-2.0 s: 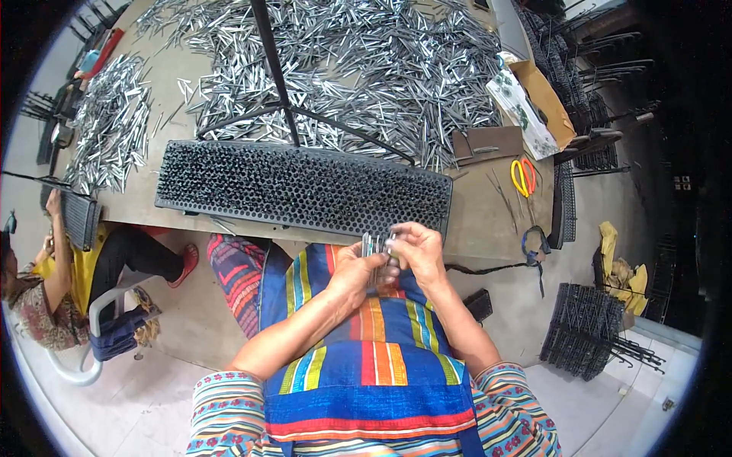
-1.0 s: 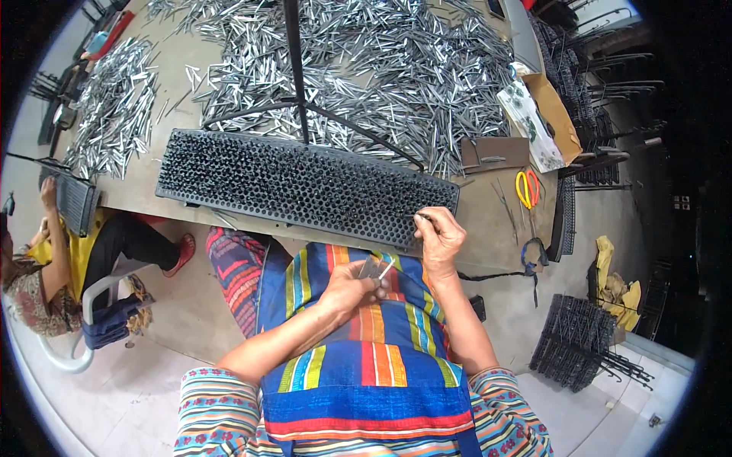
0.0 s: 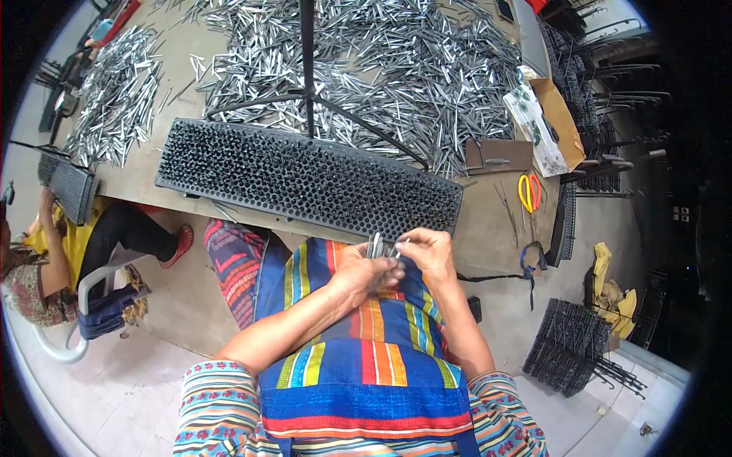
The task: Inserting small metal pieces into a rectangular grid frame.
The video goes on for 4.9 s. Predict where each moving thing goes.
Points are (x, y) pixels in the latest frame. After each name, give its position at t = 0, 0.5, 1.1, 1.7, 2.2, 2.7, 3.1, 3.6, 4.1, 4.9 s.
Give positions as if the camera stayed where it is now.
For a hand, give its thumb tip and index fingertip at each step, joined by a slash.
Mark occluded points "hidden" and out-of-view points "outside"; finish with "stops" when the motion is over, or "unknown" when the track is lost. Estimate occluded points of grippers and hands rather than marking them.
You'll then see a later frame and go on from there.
small bundle of thin metal pieces: (377, 249) (375, 245) (382, 251) (381, 265) (378, 263) (369, 255) (358, 258) (360, 246) stops
thin metal piece: (396, 248) (424, 228) (436, 219) (431, 220) (429, 221) hidden hidden hidden hidden hidden
thin metal piece: hidden hidden hidden hidden hidden hidden (383, 249) (393, 206) hidden hidden
thin metal piece: hidden hidden hidden hidden hidden hidden hidden hidden (376, 239) (394, 213)
left hand: (394, 259)/(395, 253) (392, 251)/(394, 249) (387, 259)/(392, 256) (385, 280)/(393, 271) (382, 274)/(387, 266) (377, 265)/(381, 258) (365, 265)/(367, 258) (367, 256)/(369, 249) stops
right hand: (402, 243)/(402, 242) (435, 223)/(437, 222) (440, 219)/(443, 217) (434, 221)/(439, 218) (434, 221)/(438, 218) (414, 234)/(418, 222) (391, 250)/(391, 243) (394, 207)/(396, 204) (387, 232)/(386, 225) (398, 215)/(399, 208)

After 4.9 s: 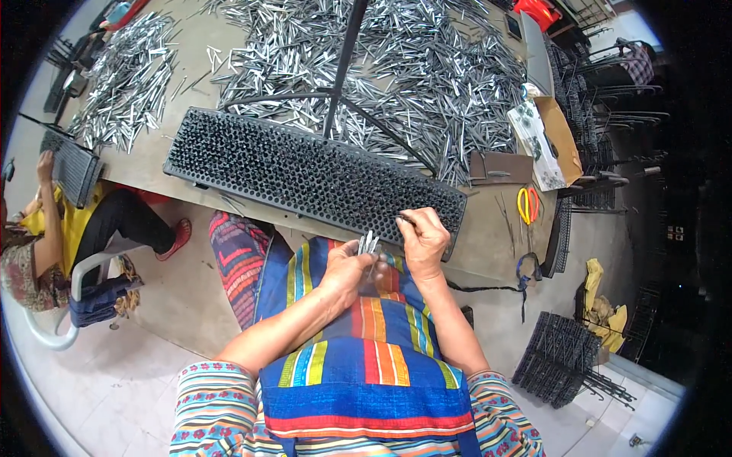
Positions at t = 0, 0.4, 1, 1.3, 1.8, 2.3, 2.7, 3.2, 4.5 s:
small bundle of thin metal pieces: (367, 247) (372, 247) (378, 251) (378, 251) (375, 249) (373, 248) (373, 247) (382, 248) (387, 250)
thin metal piece: hidden hidden (389, 251) (388, 251) (421, 220) (415, 220) hidden hidden hidden
thin metal piece: hidden hidden hidden hidden hidden hidden (390, 246) (396, 250) (421, 229)
left hand: (375, 256)/(377, 247) (381, 256)/(383, 248) (386, 260)/(391, 256) (382, 258)/(388, 257) (380, 259)/(383, 252) (381, 256)/(383, 252) (385, 254)/(386, 249) (393, 257)/(397, 252) (392, 259)/(395, 253)
right hand: (405, 219)/(407, 213) (388, 250)/(390, 245) (392, 249)/(394, 249) (391, 249)/(395, 251) (421, 219)/(426, 220) (415, 223)/(418, 220) (390, 252)/(389, 251) (401, 250)/(399, 249) (422, 232)/(424, 228)

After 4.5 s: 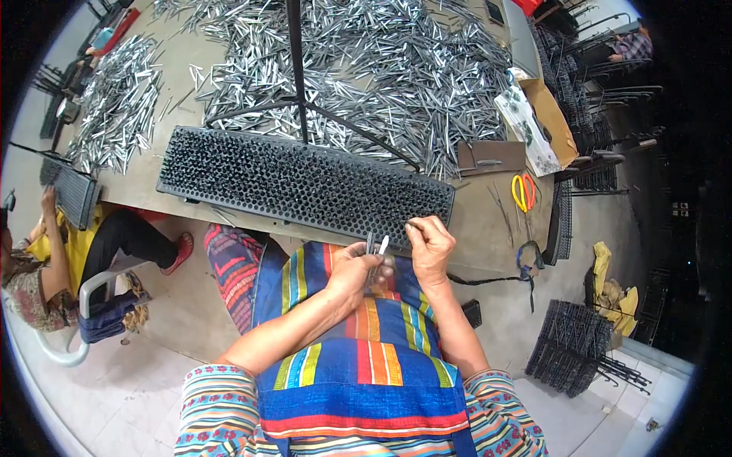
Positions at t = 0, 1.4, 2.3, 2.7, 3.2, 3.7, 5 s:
small bundle of thin metal pieces: (375, 249) (386, 275) (395, 254) (395, 252) (392, 252) (390, 256) (386, 259)
left hand: (382, 258)/(384, 251) (387, 286)/(396, 278) (396, 262)/(403, 262) (395, 261)/(403, 260) (391, 261)/(399, 260) (388, 267)/(396, 264) (383, 266)/(390, 268)
right hand: (410, 229)/(411, 224) (432, 226)/(434, 223) (431, 223)/(433, 218) (430, 227)/(432, 220) (432, 227)/(434, 217) (424, 225)/(424, 223) (431, 227)/(437, 228)

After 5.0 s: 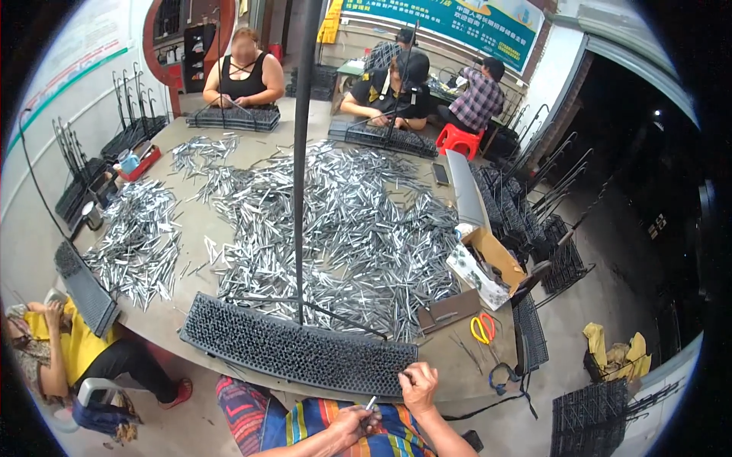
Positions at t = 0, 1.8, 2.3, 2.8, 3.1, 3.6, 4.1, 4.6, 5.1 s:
small bundle of thin metal pieces: (371, 406) (375, 399) (387, 408) stops
thin metal piece: hidden hidden (389, 404) (391, 400) (391, 398) (414, 374) (411, 377) (405, 376) (410, 373)
left hand: (369, 411)/(375, 412) (372, 406)/(381, 405) (388, 410)/(392, 410) (387, 405)/(393, 405) (385, 405)/(392, 405) (389, 413)/(393, 408) (386, 413)/(391, 406) (384, 412)/(386, 408) (385, 412)/(385, 408)
right hand: (402, 375)/(406, 375) (385, 396)/(382, 392) (389, 403)/(387, 405) (393, 398)/(393, 399) (393, 399)/(391, 399) (423, 373)/(423, 372) (413, 381)/(415, 377) (409, 377)/(409, 374) (414, 374)/(414, 371)

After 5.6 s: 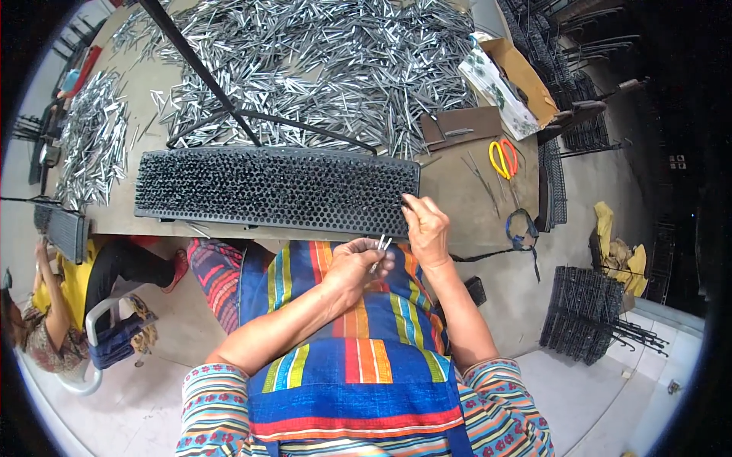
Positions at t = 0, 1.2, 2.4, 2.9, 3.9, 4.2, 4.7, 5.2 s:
large bundle of thin metal pieces: hidden hidden hidden hidden hidden (293, 88) (298, 75) (284, 44)
left hand: (382, 253)/(383, 248) (392, 251)/(395, 246) (178, 150)/(177, 130) (273, 108)/(280, 78) (295, 118)/(304, 71) (284, 114)/(299, 78) (292, 82)/(294, 75) (289, 27)/(282, 26)
right hand: (409, 208)/(408, 200) (397, 237)/(398, 231) (413, 161)/(411, 155) (314, 145)/(296, 134) (366, 128)/(365, 127) (365, 130)/(363, 128) (345, 106)/(348, 98) (294, 53)/(295, 31)

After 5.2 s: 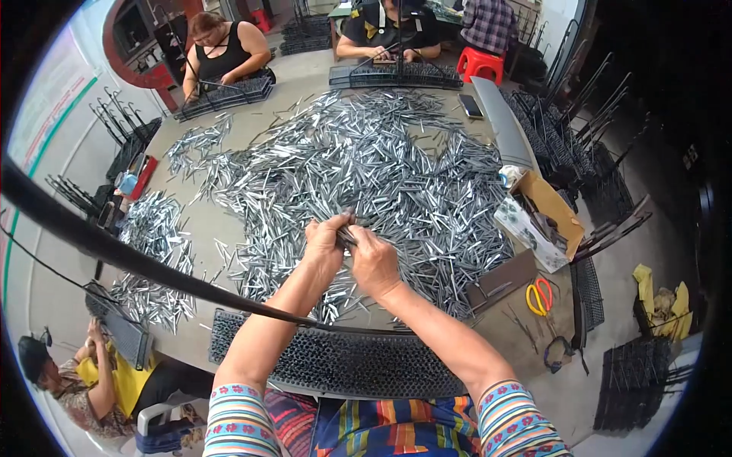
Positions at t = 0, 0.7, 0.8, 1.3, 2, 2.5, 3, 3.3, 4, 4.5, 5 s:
large bundle of thin metal pieces: (345, 234) (343, 214) (345, 214) (312, 220) (379, 420) (393, 440) (394, 436) (393, 433) (391, 424) (385, 420) (376, 414)
thin metal piece: hidden hidden hidden hidden hidden hidden hidden hidden hidden (402, 422) (406, 406)
left hand: (347, 214)/(340, 211) (354, 209)/(347, 205) (358, 211)/(352, 208) (316, 208)/(314, 209) (399, 423)/(398, 416) outside/(416, 434) (407, 449)/(410, 438) (408, 446)/(410, 436) (404, 434)/(405, 427) (398, 428)/(402, 425) (389, 417)/(387, 414)
right hand: (356, 246)/(354, 225) (369, 207)/(352, 209) (374, 209)/(354, 212) (378, 219)/(366, 229) (359, 403)/(347, 384) (385, 442)/(379, 413) (444, 396)/(437, 384) (460, 373)/(470, 359) (417, 415)/(419, 409) (407, 417)/(407, 415) (411, 399)/(409, 398)

